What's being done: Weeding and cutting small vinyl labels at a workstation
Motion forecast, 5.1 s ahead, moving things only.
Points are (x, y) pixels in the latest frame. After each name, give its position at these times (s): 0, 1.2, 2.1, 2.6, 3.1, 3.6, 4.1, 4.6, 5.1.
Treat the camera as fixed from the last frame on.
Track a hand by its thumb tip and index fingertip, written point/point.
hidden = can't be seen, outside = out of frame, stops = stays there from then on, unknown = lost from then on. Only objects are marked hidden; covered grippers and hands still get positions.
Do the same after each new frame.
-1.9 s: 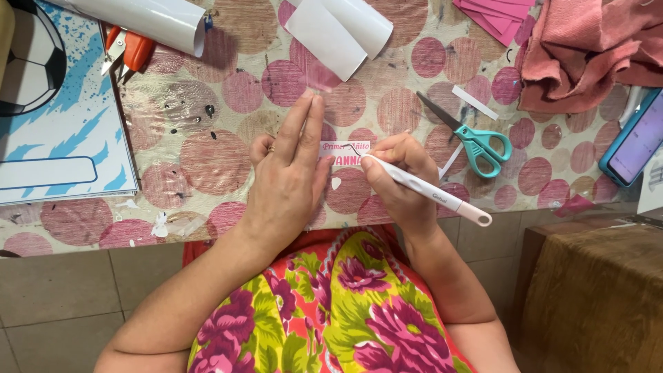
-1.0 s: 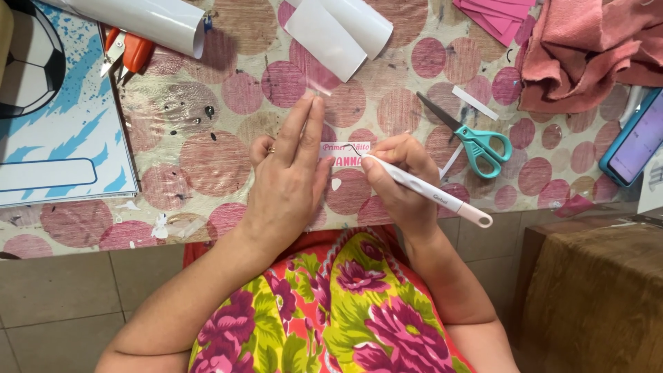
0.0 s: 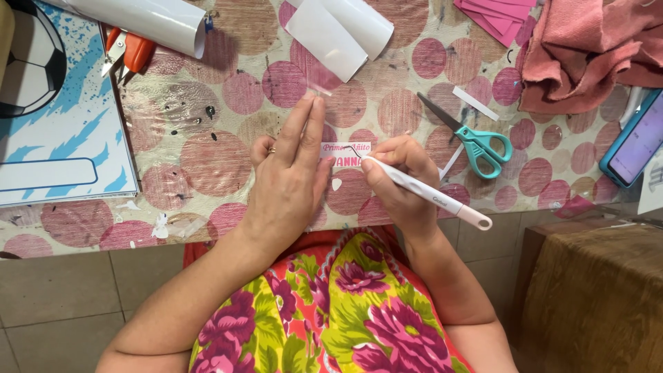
white and pink weeding tool: (425, 191) (419, 192) (471, 106) stops
small white label with pink lettering: (340, 155) (340, 155) (340, 155) (340, 155) (337, 156) (336, 153) (335, 154) (344, 156) (361, 187)
clear transfer tape piece: (319, 85) (320, 85) (332, 137) (340, 170) (339, 164) (339, 157) (338, 156) (346, 162) (366, 198)
left hand: (329, 157)/(321, 106) (328, 157)/(321, 104) (294, 177)/(292, 151) (309, 179)/(316, 169) (313, 164)/(303, 124) (310, 157)/(304, 118) (310, 156)/(310, 115) (318, 163)/(312, 122) (342, 206)/(339, 176)
right hand: (366, 161)/(385, 164) (365, 158)/(387, 160) (427, 155)/(441, 140) (368, 169)/(375, 162) (386, 165)/(386, 157) (368, 153)/(401, 140) (366, 151)/(396, 146) (371, 154)/(398, 175) (379, 230)/(450, 189)

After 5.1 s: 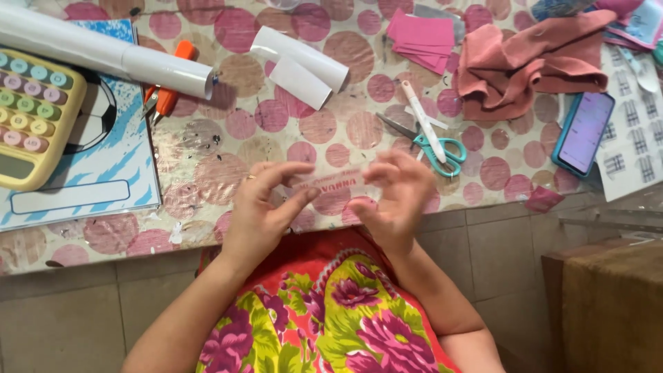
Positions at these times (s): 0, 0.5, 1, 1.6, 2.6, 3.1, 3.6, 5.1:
small white label with pink lettering: (336, 182) (332, 195) (329, 201) hidden (256, 184) (271, 180) (265, 157) (286, 204)
clear transfer tape piece: (336, 182) (331, 197) hidden hidden hidden hidden hidden hidden
clear plastic ruler: hidden hidden hidden hidden hidden hidden outside (342, 184)
left hand: (319, 195)/(313, 170) (322, 205)/(321, 176) (333, 211)/(329, 213) (329, 236)/(330, 195) (256, 191)/(235, 169) (271, 185)/(262, 180) (269, 212)/(271, 173) (264, 244)/(275, 228)
right hand: (346, 203)/(399, 165) (350, 183)/(384, 171) (330, 207)/(363, 191) (352, 211)/(363, 200) outside outside outside (300, 178)/(288, 175)

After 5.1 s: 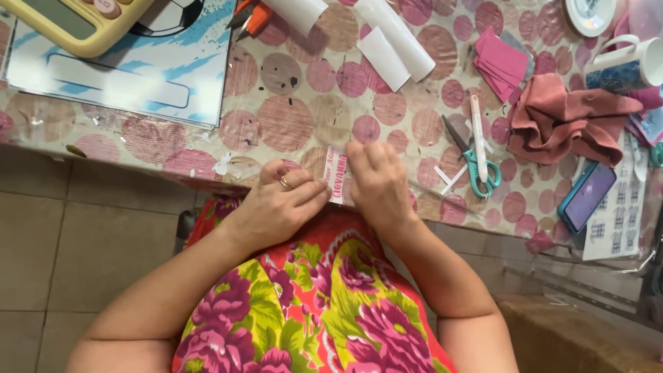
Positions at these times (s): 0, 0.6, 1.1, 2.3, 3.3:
clear plastic ruler: (399, 174) (399, 177) (398, 196) (415, 174) (442, 200)
left hand: (322, 207)/(330, 195) (319, 205)/(329, 195) (314, 203)/(321, 208) (326, 221)/(335, 221) (296, 219)/(307, 208)
right hand: (359, 156)/(348, 149) (359, 154)/(351, 145) (352, 197)/(341, 190) (385, 145)/(391, 121) (343, 157)/(341, 157)

